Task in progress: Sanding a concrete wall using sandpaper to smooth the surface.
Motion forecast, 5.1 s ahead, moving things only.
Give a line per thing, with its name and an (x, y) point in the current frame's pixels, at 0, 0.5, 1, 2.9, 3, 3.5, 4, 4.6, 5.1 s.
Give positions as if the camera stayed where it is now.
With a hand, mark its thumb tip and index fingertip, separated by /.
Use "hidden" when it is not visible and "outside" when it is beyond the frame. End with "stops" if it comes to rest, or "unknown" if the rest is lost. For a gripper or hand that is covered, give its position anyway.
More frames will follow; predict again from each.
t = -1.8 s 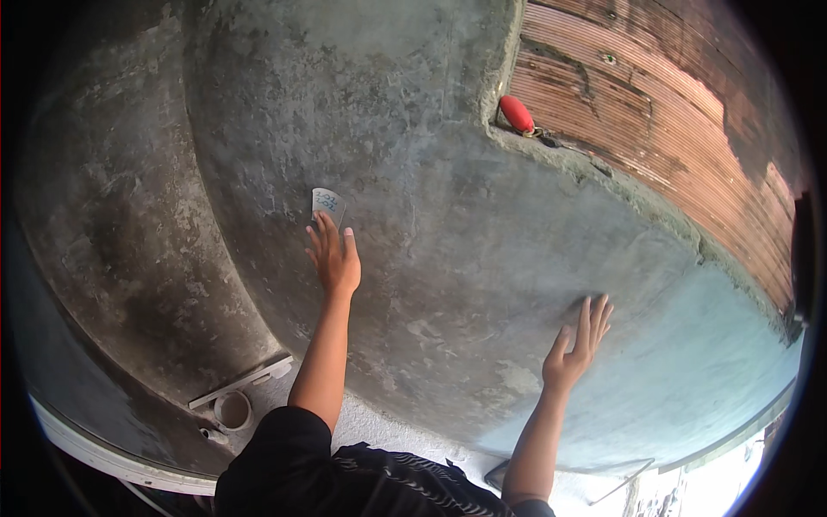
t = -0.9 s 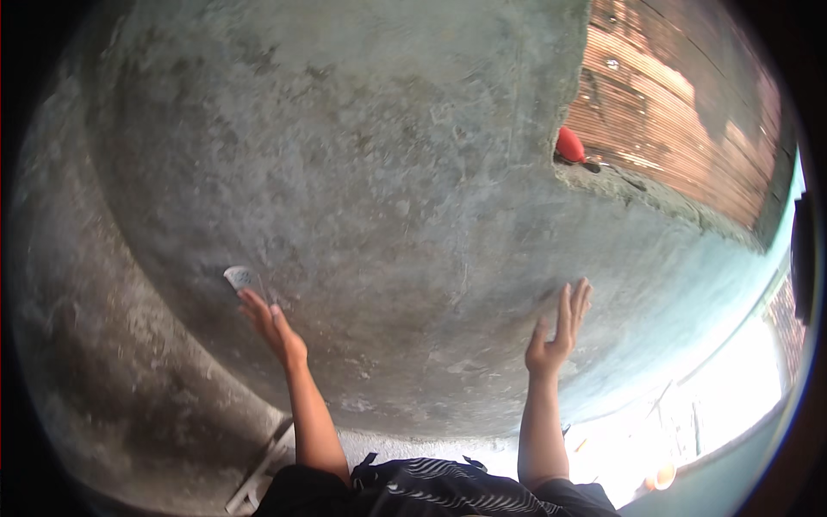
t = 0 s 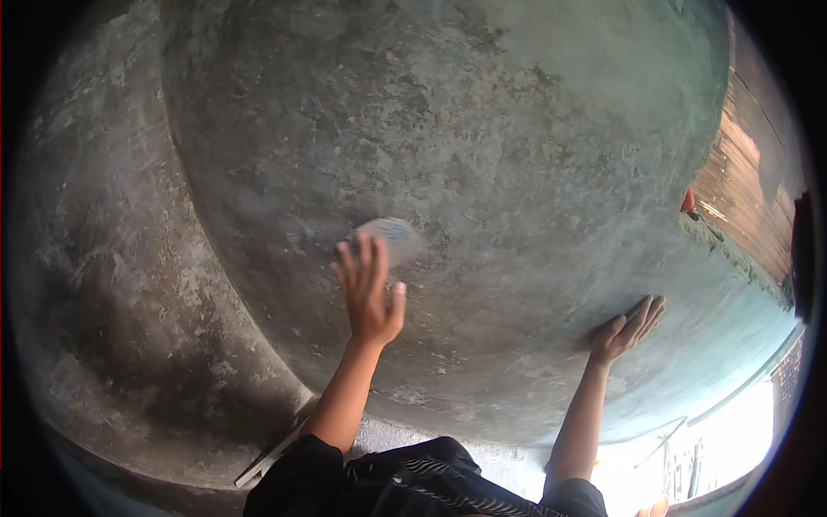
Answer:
white sandpaper with blue print: (388, 243) (392, 244) (375, 223) (395, 103) (431, 125) (360, 97) (256, 55) (285, 37) (239, 52)
left hand: (383, 276)/(356, 237) (388, 275)/(369, 231) (372, 256)/(358, 213) (349, 114)/(329, 64) (416, 163)/(424, 103) (351, 135)/(336, 82) (278, 88)/(251, 56) (301, 72)/(277, 34) (267, 73)/(238, 51)

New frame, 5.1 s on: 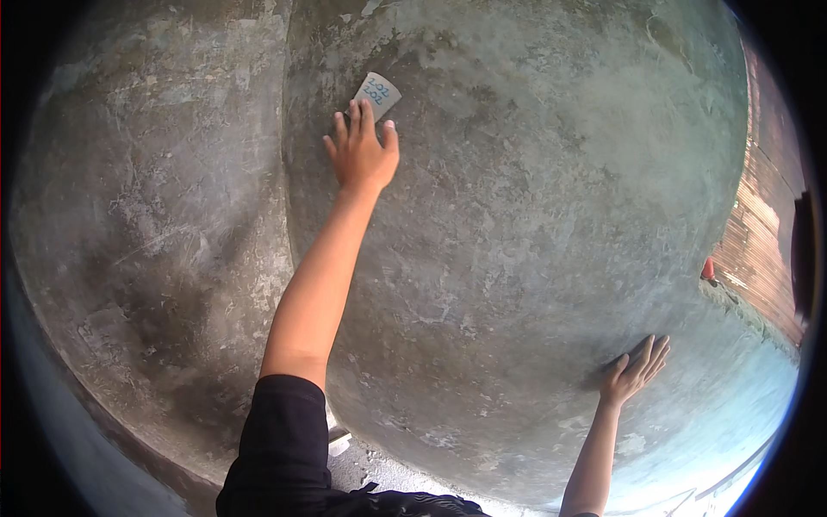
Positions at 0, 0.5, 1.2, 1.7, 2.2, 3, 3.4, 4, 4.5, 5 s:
white sandpaper with blue print: (371, 100) (417, 131) (364, 143) (416, 206) (318, 187) (84, 242) (92, 240) (134, 246) (69, 253) (67, 255)
left hand: (394, 126)/(368, 98) (420, 158)/(410, 121) (386, 167)/(369, 136) (421, 234)/(422, 197) (307, 205)/(316, 180) (103, 260)/(84, 231) (116, 264)/(92, 231) (145, 276)/(129, 240) (96, 269)/(67, 253) (99, 272)/(70, 252)
right hand: (629, 353)/(654, 335) (626, 352)/(652, 332) (619, 348)/(648, 328) (624, 349)/(650, 329) (535, 351)/(542, 325) (285, 271)/(276, 248) (231, 273)/(233, 240) (237, 270)/(232, 244) (239, 270)/(234, 244) (254, 253)/(253, 226)

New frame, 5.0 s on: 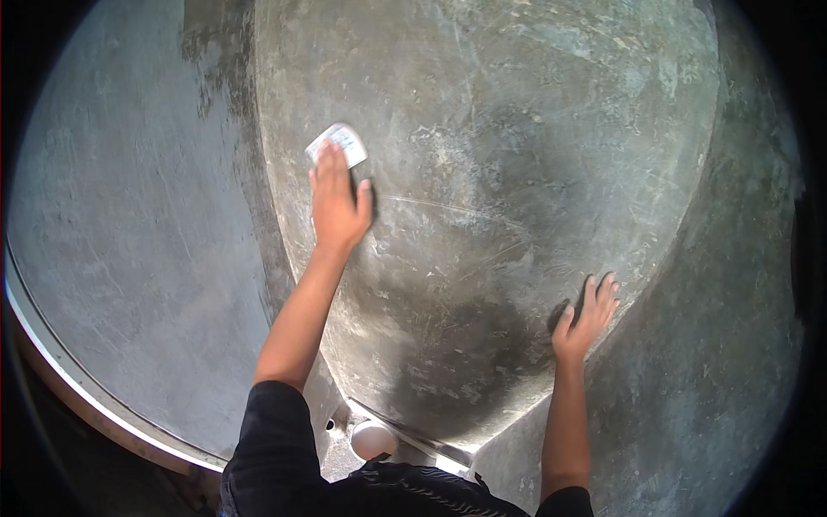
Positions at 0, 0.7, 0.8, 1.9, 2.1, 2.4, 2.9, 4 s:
white sandpaper with blue print: (336, 149) (382, 181) (392, 186) (352, 194) (364, 191) (324, 187) (309, 189) (325, 201)
left hand: (372, 189)/(342, 148) (396, 219)/(376, 174) (397, 221)/(382, 175) (371, 228)/(347, 190) (382, 228)/(362, 186) (353, 216)/(323, 188) (342, 215)/(308, 193) (354, 232)/(328, 202)
right hand: (570, 305)/(591, 276) (571, 305)/(589, 277) (571, 305)/(589, 277) (571, 313)/(586, 285) (572, 315)/(586, 287) (568, 315)/(583, 288) (567, 319)/(580, 291) unknown

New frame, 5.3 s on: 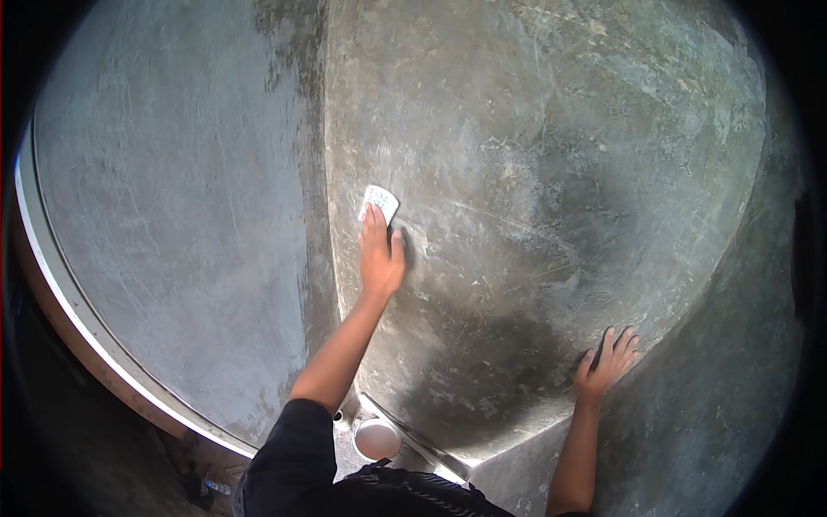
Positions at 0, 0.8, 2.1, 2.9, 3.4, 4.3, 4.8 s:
white sandpaper with blue print: (379, 207) (395, 207) (398, 181) (420, 190) (421, 182) (390, 161) (439, 188)
left hand: (398, 234)/(375, 206) (411, 239)/(389, 203) (411, 215)/(390, 175) (422, 229)/(415, 181) (426, 221)/(410, 174) (389, 193)/(391, 156) (415, 208)/(432, 172)

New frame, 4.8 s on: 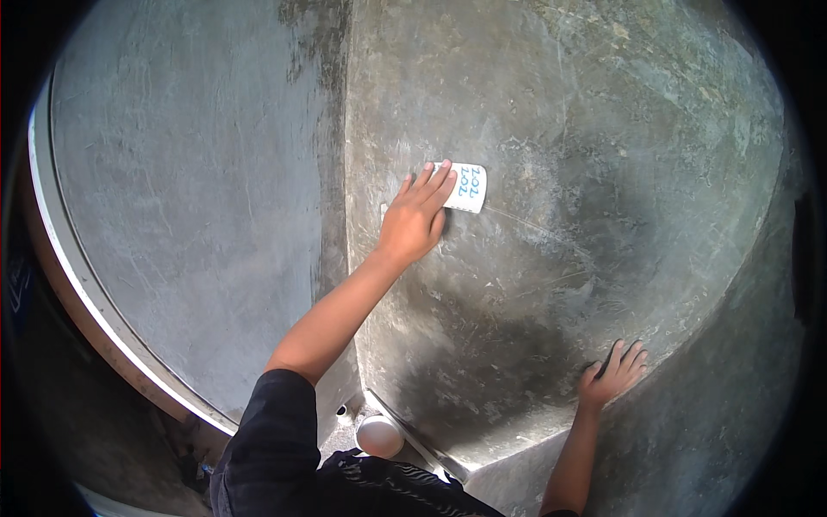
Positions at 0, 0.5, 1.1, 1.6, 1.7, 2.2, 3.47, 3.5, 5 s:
white sandpaper with blue print: (455, 186) (462, 189) (471, 199) (448, 183) (490, 213) (462, 240) (602, 318) stops
left hand: (430, 205)/(448, 169) (439, 209)/(458, 172) (449, 218)/(470, 184) (430, 204)/(439, 166) (458, 230)/(478, 193) (446, 261)/(458, 227) (400, 245)/(395, 216) (400, 245)/(394, 216) (382, 231)/(377, 203)

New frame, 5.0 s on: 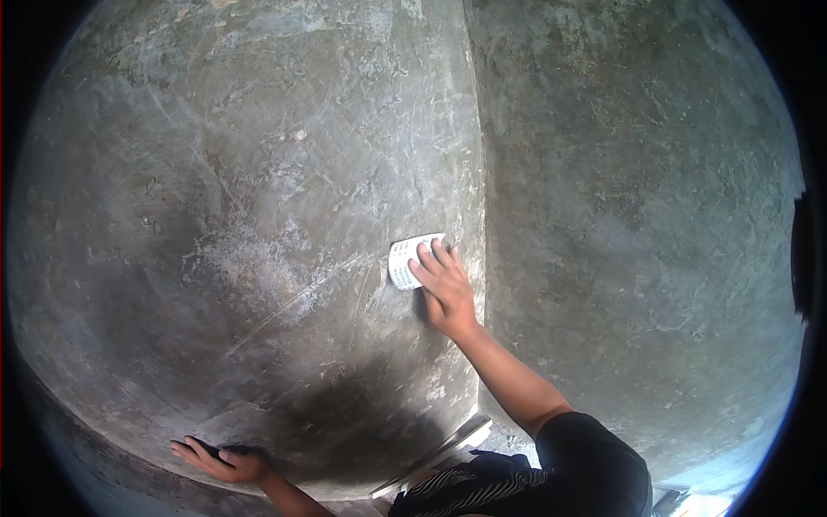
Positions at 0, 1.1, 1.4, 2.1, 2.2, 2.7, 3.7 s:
white sandpaper with blue print: (417, 261) (432, 265) (435, 267) (433, 257) (428, 272) (463, 253) (459, 234)

